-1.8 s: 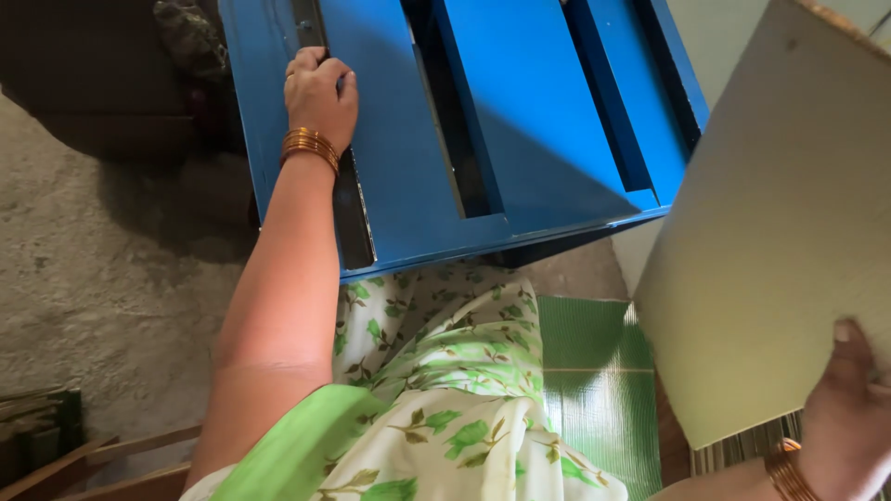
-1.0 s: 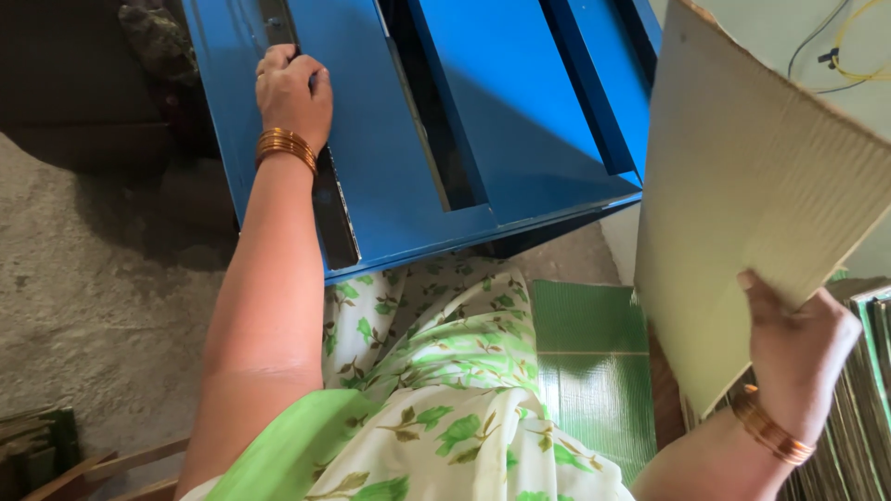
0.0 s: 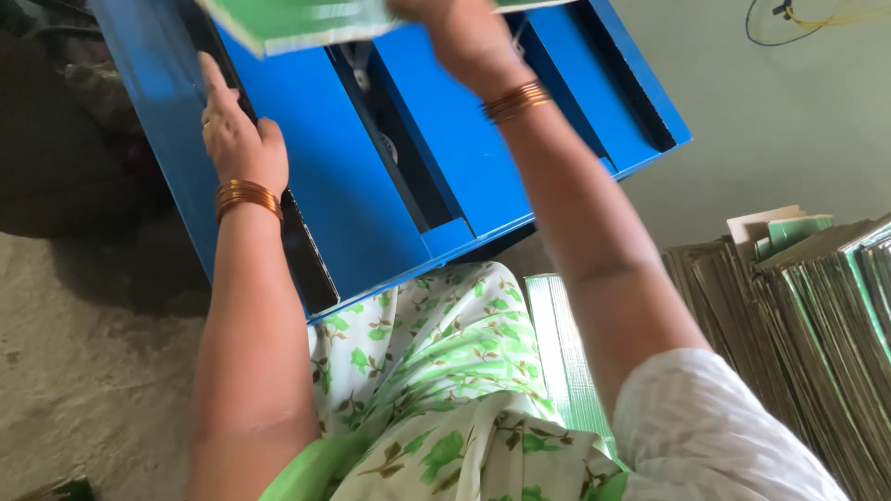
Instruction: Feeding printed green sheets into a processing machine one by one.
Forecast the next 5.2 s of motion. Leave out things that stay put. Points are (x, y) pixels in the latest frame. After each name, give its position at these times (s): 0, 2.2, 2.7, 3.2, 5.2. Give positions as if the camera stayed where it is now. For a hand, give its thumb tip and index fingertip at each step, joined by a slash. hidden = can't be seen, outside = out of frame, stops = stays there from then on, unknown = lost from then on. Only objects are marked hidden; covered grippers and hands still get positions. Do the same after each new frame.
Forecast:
green printed sheet: (564, 355) (666, 279) (692, 263) (747, 230) (401, 39)

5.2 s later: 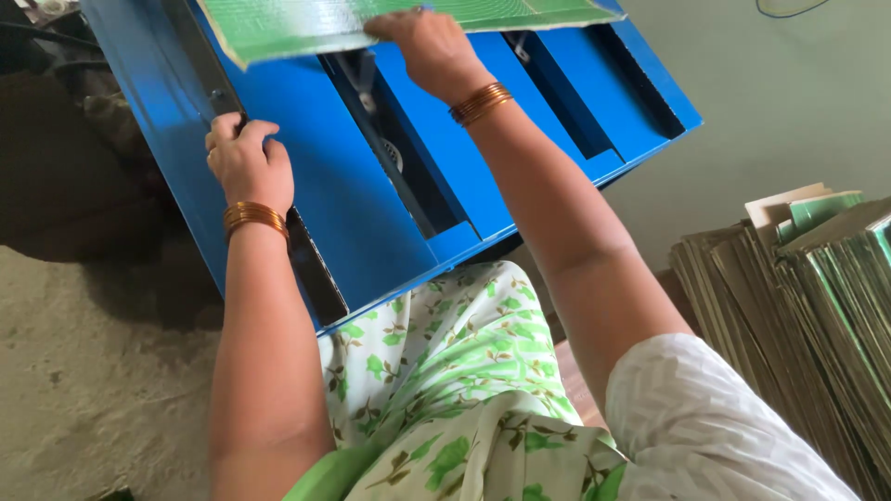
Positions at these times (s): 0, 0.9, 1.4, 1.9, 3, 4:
green printed sheet: (376, 19) (361, 90) hidden hidden hidden hidden
stack of green sheets: (807, 341) (807, 341) (807, 341) (807, 341) (743, 446) (714, 388)
right hand: (412, 36)/(371, 22) (454, 125)/(478, 81) (637, 357)/(655, 343) (721, 496)/outside outside (807, 468)/(796, 438)

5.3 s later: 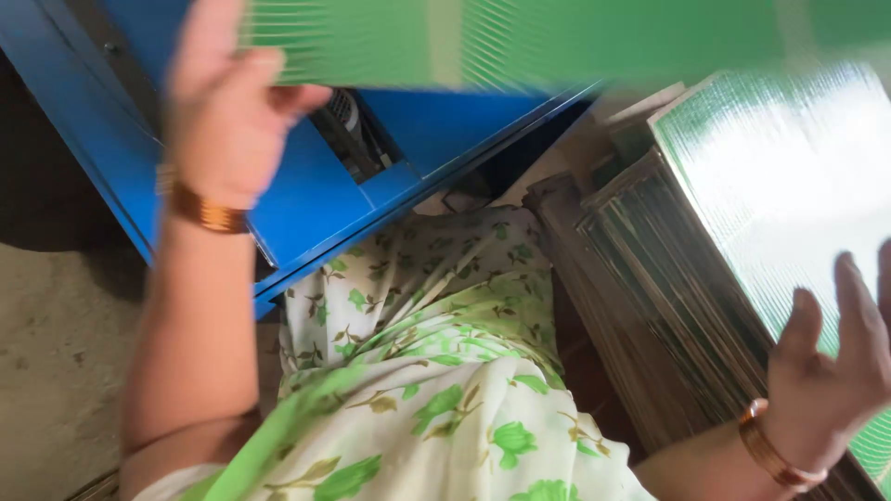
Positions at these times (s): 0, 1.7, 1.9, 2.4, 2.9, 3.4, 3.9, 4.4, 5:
green printed sheet: (543, 39) outside outside outside outside outside hidden hidden hidden
green printed sheet: (794, 195) (665, 82) (528, 80) (561, 70) (715, 63) (672, 59) (690, 51) (481, 6) outside
left hand: (273, 57)/outside (148, 67)/(180, 56) (119, 68)/(126, 62) (103, 87)/(110, 94) (89, 98)/(104, 111) (75, 89)/(103, 104) (66, 85)/(88, 94) (67, 93)/(88, 101) (64, 82)/(79, 97)
right hand: (804, 289)/(832, 267) (725, 230)/(734, 208) (568, 193)/(527, 160) (643, 157)/(635, 122) (747, 208)/(762, 170) (712, 186)/(729, 154) (736, 186)/(742, 147) unknown

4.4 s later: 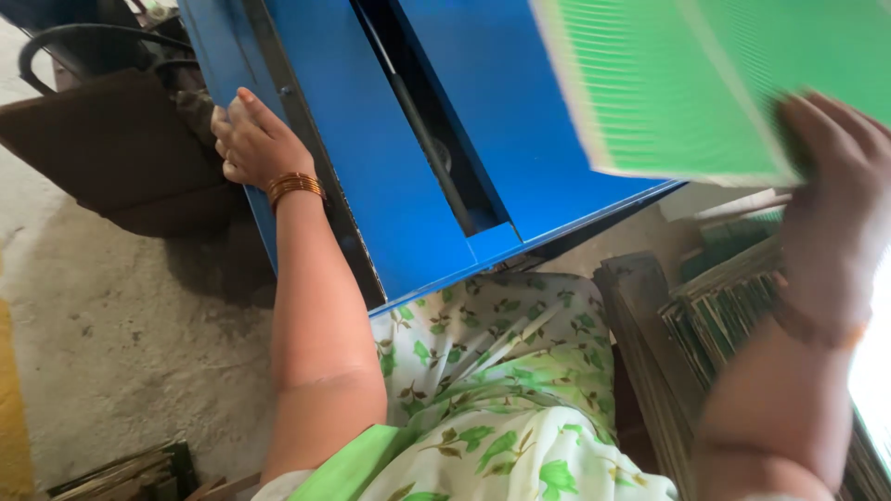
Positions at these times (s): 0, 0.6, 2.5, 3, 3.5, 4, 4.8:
green printed sheet: (632, 77) outside (648, 108) stops
green printed sheet: hidden (853, 284) (781, 258) (843, 285) (841, 291) (835, 288) hidden
left hand: (243, 93)/(245, 100) (244, 83)/(239, 96) (271, 92)/(249, 96) (263, 94)/(245, 99) (261, 97)/(245, 105) (260, 99)/(246, 107) (261, 91)/(249, 101)

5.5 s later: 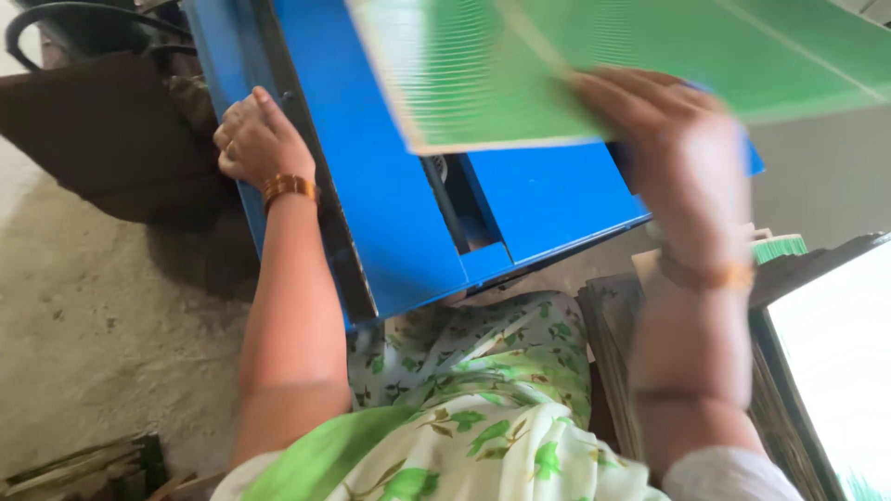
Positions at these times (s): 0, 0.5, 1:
green printed sheet: (613, 67) (481, 15) (482, 79)
right hand: (630, 107)/(588, 81) (481, 95)/(444, 71) (490, 164)/(451, 129)

